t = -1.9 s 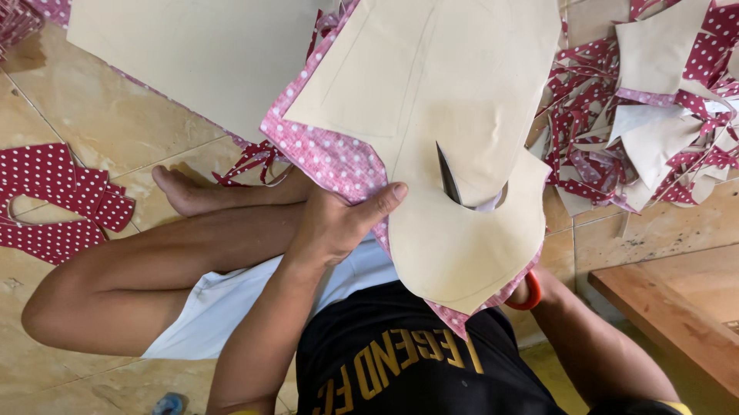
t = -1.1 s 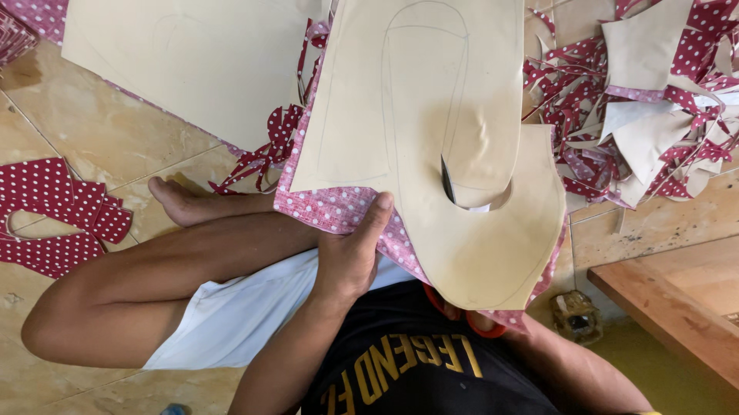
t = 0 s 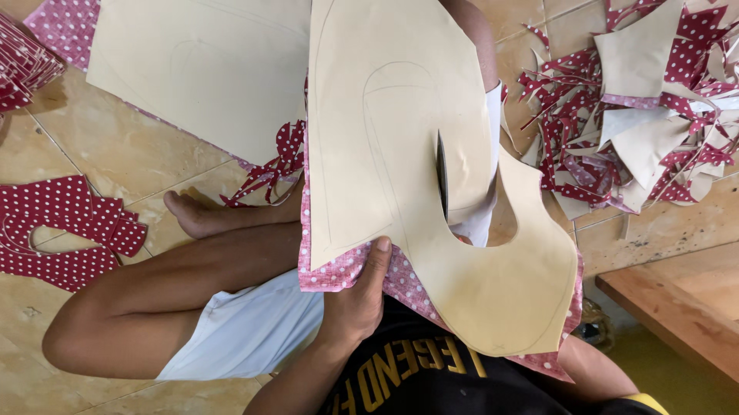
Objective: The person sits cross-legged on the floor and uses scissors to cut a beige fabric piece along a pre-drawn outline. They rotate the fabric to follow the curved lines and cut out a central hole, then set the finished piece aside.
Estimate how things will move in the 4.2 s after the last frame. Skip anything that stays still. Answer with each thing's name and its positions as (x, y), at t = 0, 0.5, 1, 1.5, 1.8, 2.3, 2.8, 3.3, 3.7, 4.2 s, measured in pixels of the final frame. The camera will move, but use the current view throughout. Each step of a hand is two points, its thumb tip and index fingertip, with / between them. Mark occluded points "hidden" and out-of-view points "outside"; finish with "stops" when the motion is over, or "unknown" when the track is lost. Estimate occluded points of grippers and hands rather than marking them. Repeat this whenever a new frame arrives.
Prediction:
red-handled scissors: (445, 190) (454, 204) (467, 188) (466, 168) (456, 207) (419, 227) (367, 209) (350, 207) (349, 210) (386, 250)
beige shoe-upper fabric piece with polka-dot back: (416, 190) (415, 200) (416, 197) (356, 143) (313, 145) (328, 131) (203, 153) (188, 166) (171, 176) (108, 164)
left hand: (383, 241)/(383, 220) (388, 261)/(398, 240) (381, 275)/(390, 243) (241, 262)/(221, 198) (196, 277)/(191, 212) (292, 197)/(338, 171) (227, 181)/(211, 140) (231, 195)/(241, 176) (236, 208)/(232, 180) (172, 221)/(111, 142)
right hand: (460, 288)/(453, 248) (479, 273)/(459, 234) (443, 207)/(432, 220) (460, 225)/(449, 196) (445, 243)/(449, 235) (413, 257)/(438, 274) (351, 240)/(361, 238) (330, 233)/(355, 242) (325, 240)/(335, 240) (373, 275)/(382, 271)

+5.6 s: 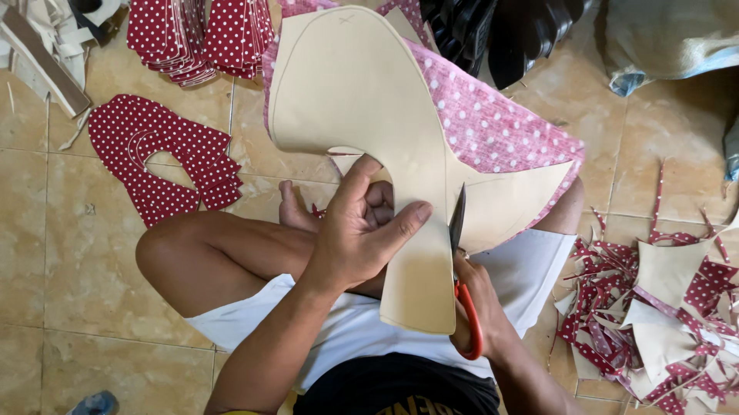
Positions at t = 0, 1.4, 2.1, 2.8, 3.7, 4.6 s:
red-handled scissors: (458, 271) (460, 258) (461, 254) (463, 252) (481, 253) (465, 273)
beige shoe-upper fabric piece with polka-dot back: (387, 133) (369, 125) (379, 138) (383, 156) (401, 202) (375, 202)
left hand: (424, 209)/(407, 149) (418, 179)/(375, 141) (431, 204)/(417, 173) (410, 206)/(402, 187) (390, 242)/(395, 218) (377, 219)/(375, 214)
right hand: (431, 286)/(432, 275) (430, 268)/(433, 244) (445, 262)/(442, 272) (438, 258)/(440, 270) (464, 265)/(457, 237) (449, 289)/(461, 282)

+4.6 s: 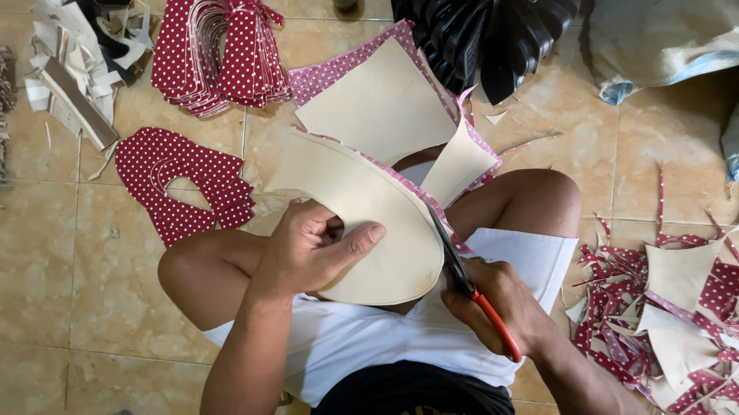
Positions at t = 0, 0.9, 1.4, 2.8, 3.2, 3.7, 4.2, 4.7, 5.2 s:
red-handled scissors: (464, 282) (446, 285) (446, 291) (443, 291) (448, 279) (451, 269) (461, 263) (469, 294) (471, 302)
beige shoe-upper fabric piece with polka-dot back: (375, 213) (349, 166) (362, 160) (363, 164) (387, 189) (406, 207) (414, 227) (377, 256) (377, 257)
left hand: (378, 229)/(375, 224) (390, 213)/(367, 172) (381, 204)/(276, 139) (402, 229)/(379, 159) (422, 246)/(396, 182) (419, 237)/(401, 183) (432, 239)/(420, 199) (397, 264)/(412, 243) (395, 268)/(408, 248)
right hand: (449, 298)/(461, 292) (436, 303)/(431, 282) (436, 302)/(438, 303) (428, 297)/(445, 321) (429, 283)/(434, 294) (434, 271)/(432, 270) (445, 263)/(441, 294) (453, 305)/(444, 276) (463, 318)/(475, 315)

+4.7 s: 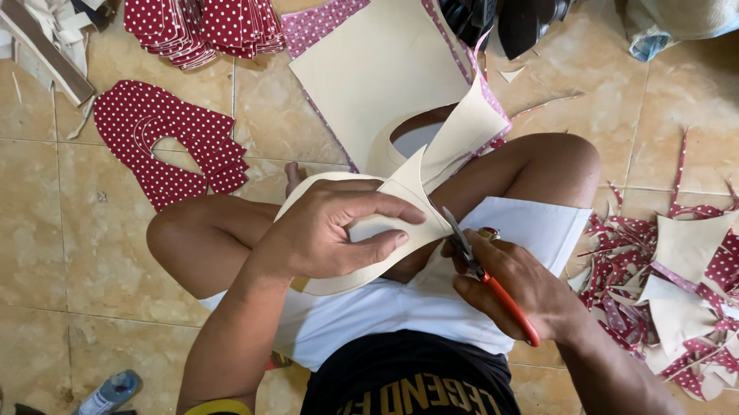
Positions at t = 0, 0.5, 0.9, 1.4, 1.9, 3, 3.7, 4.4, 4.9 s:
red-handled scissors: (477, 269) (478, 276) (477, 267) (479, 274) (412, 253) (489, 183) (520, 181) (546, 188) (555, 219)
beige shoe-upper fabric piece with polka-dot back: (381, 231) (382, 231) (386, 239) (386, 242) (257, 230) (409, 229) (388, 213) (129, 148) (170, 115)
left hand: (402, 240)/(419, 217) (400, 244)/(415, 222) (418, 263)/(435, 244) (409, 266)/(428, 247) (155, 186)/(150, 178) (403, 241)/(400, 220) (366, 255)/(379, 237) (121, 159)/(110, 161) (243, 122)/(217, 102)
right hand: (459, 280)/(451, 248) (469, 292)/(481, 290) (467, 285)/(474, 268) (472, 290)/(484, 286) (408, 272)/(371, 270) (425, 237)/(444, 219) (463, 199)/(481, 183) (508, 206)/(504, 207) (508, 214)/(509, 217)

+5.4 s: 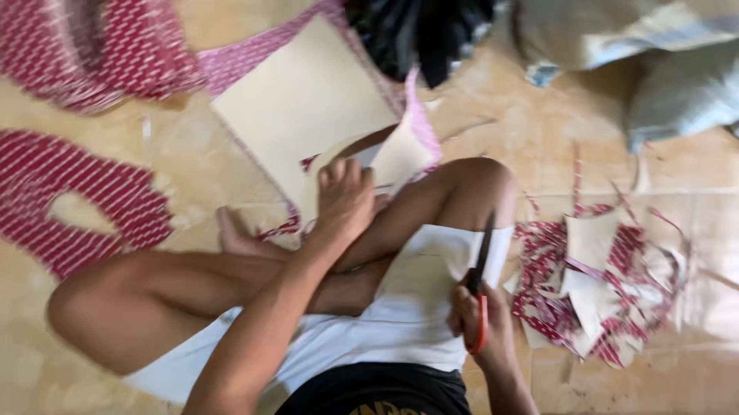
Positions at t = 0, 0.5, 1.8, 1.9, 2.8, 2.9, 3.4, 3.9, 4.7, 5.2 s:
red-handled scissors: (476, 282) (437, 296) (434, 321) (434, 326) (434, 325) (433, 324) (445, 301) (420, 310) (418, 305) (404, 324)
beige fabric remnant with drawn outline: (375, 167) hidden (339, 304) (337, 309) (343, 336) (349, 337) (339, 348) (298, 197) (306, 247) (294, 234)
right hand: (458, 286)/(453, 292) (422, 304)/(421, 306) (424, 341)/(421, 321) (423, 345)/(426, 333) (429, 346)/(433, 328) (429, 343)/(429, 320) (436, 312)/(444, 320) (404, 317)/(407, 330) (395, 320)/(387, 318) (388, 342)/(386, 322)

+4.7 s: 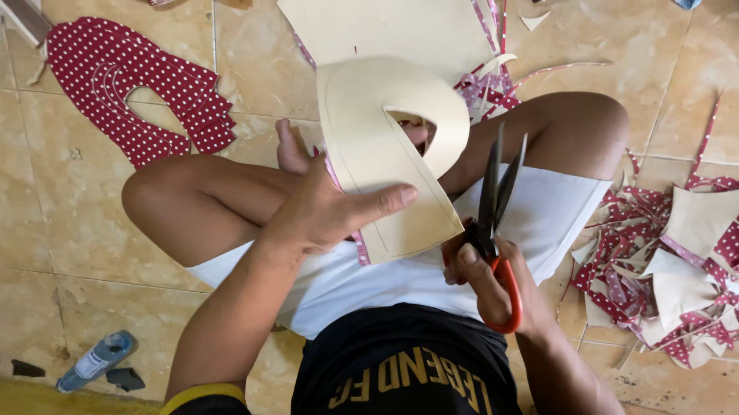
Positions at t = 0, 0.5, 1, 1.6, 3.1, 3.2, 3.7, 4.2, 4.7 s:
red-handled scissors: (484, 239) (464, 255) (463, 260) (462, 247) (452, 227) (450, 224) (431, 194) (449, 194) (440, 210)
beige fabric remnant with drawn outline: (375, 144) (367, 121) (368, 116) (391, 125) (409, 136) (410, 137) (400, 166) (423, 170) (389, 187)
left hand: (419, 203)/(422, 139) (402, 186)/(411, 100) (405, 187)/(416, 104) (432, 220)/(433, 108) (406, 187)/(409, 156) (408, 196)/(413, 163) (405, 190)/(401, 140) (414, 204)/(417, 156) (407, 212)/(406, 165)
right hand: (455, 249)/(444, 246) (442, 269)/(442, 249) (445, 275)/(454, 270) (446, 264)/(448, 252) (438, 286)/(434, 255) (430, 275)/(429, 244) (437, 268)/(436, 249) (432, 257)/(429, 248) (442, 273)/(437, 267)

